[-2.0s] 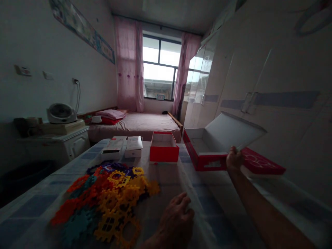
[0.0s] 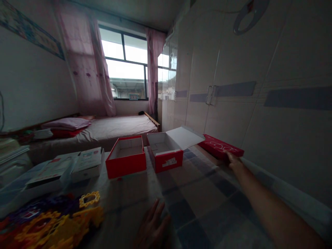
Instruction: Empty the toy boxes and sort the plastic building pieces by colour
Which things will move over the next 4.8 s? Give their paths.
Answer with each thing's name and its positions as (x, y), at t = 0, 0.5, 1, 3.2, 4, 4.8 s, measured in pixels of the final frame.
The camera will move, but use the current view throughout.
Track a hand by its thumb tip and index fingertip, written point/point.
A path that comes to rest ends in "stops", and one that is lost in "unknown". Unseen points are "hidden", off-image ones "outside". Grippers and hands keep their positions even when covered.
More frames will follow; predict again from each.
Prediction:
red box lid with flower logo: (217, 133) (216, 119) (164, 142) (163, 145) stops
shallow cardboard tray: hidden (217, 155) (217, 155) hidden outside (202, 178)
bunch of green plastic gears: hidden (213, 150) (213, 150) (92, 228) (86, 231) (86, 231)
left hand: (162, 231)/(168, 217) (162, 230)/(169, 216) (162, 233)/(169, 216) outside outside/(108, 242) outside/(143, 244)

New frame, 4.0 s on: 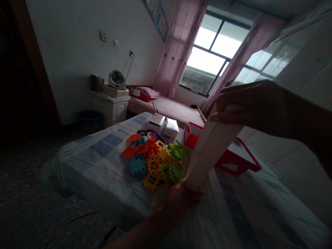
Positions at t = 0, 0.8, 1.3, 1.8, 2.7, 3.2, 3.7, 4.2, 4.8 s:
shallow cardboard tray: (212, 147) (285, 202) (314, 223) (282, 194) stops
small orange-red open box: (192, 136) (192, 136) (192, 136) (192, 136) (192, 136) (192, 136) (192, 136) (198, 136) (204, 137)
bunch of green plastic gears: (174, 163) (174, 163) (174, 163) (174, 163) (174, 163) (174, 163) (174, 163) (174, 163) (180, 168)
pile of colourful plastic gears: (147, 158) (147, 158) (147, 158) (147, 158) (147, 158) (147, 158) (147, 158) (156, 162) (164, 169)
left hand: (186, 178)/(193, 178) (225, 203)/(221, 197) (236, 213)/(231, 213) (230, 215)/(228, 218) (229, 216)/(227, 218) (224, 208)/(232, 209) (135, 136)/(131, 133) (152, 140)/(149, 135) (182, 155)/(179, 147)

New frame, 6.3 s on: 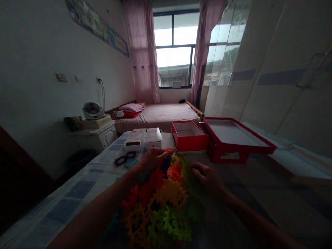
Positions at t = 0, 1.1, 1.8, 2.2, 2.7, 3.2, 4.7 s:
bunch of green plastic gears: (179, 214) (179, 213) (180, 228) (183, 221) hidden hidden hidden
pile of colourful plastic gears: (161, 195) (170, 192) (170, 209) (170, 209) (164, 204) (179, 207) (189, 208)
right hand: (193, 168)/(189, 168) (186, 161)/(181, 155) (214, 180)/(208, 170) (211, 185)/(207, 168) (209, 189)/(203, 172) (224, 178)/(212, 170) (210, 189)/(206, 171)

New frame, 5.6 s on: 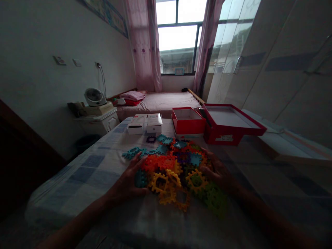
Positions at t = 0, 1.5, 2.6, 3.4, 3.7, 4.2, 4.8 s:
pile of colourful plastic gears: (174, 172) (187, 169) (188, 174) (188, 174) (185, 175) (189, 177) (188, 171)
right hand: (202, 166)/(201, 149) (214, 157)/(207, 146) (218, 156)/(213, 145) (214, 154)/(208, 148) (213, 154)/(208, 148) (213, 155)/(207, 148) (192, 141)/(190, 140)

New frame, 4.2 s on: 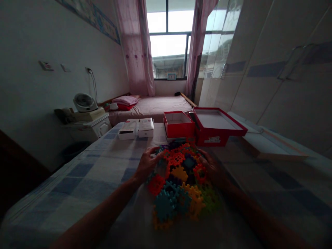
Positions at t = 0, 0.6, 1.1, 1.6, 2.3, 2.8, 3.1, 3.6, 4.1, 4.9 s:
pile of colourful plastic gears: (179, 180) (179, 174) (179, 173) (174, 174) (181, 175) (176, 176) stops
left hand: (165, 152)/(162, 149) (205, 215)/(215, 205) (193, 204)/(200, 184) (231, 235)/(229, 220) (172, 208)/(183, 181) (145, 142)/(150, 144) (148, 143)/(153, 145) (148, 143)/(153, 147) stops
right hand: (201, 157)/(196, 150) (182, 144)/(180, 143) (211, 154)/(202, 152) (204, 170)/(204, 159) (205, 167)/(201, 156) (214, 159)/(211, 158) (218, 157)/(214, 154) (214, 161)/(211, 158) (214, 163)/(212, 158) (241, 155)/(239, 152)

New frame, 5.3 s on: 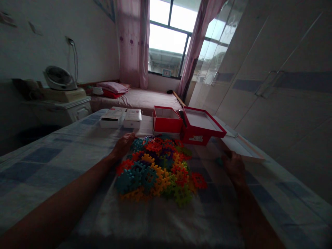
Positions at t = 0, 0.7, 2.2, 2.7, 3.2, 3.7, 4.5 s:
teal plastic gear: (148, 178) (148, 178) (146, 191) (151, 176) (185, 156) (211, 155) (203, 160)
right hand: (221, 155)/(222, 151) (170, 164)/(166, 153) (150, 185)/(147, 184) (159, 173)/(157, 170) (192, 153)/(189, 151) (202, 152)/(202, 146) (136, 177)/(135, 168)

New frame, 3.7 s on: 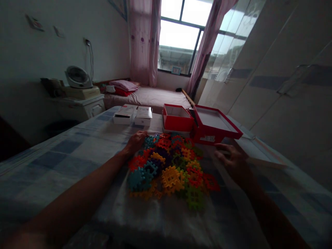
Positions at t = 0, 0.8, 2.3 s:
teal plastic gear: (226, 156) (220, 162) (220, 162)
teal plastic gear: (139, 179) (134, 175) (188, 151)
right hand: (215, 153)/(214, 147) (148, 173)/(146, 165) (191, 149)/(192, 146)

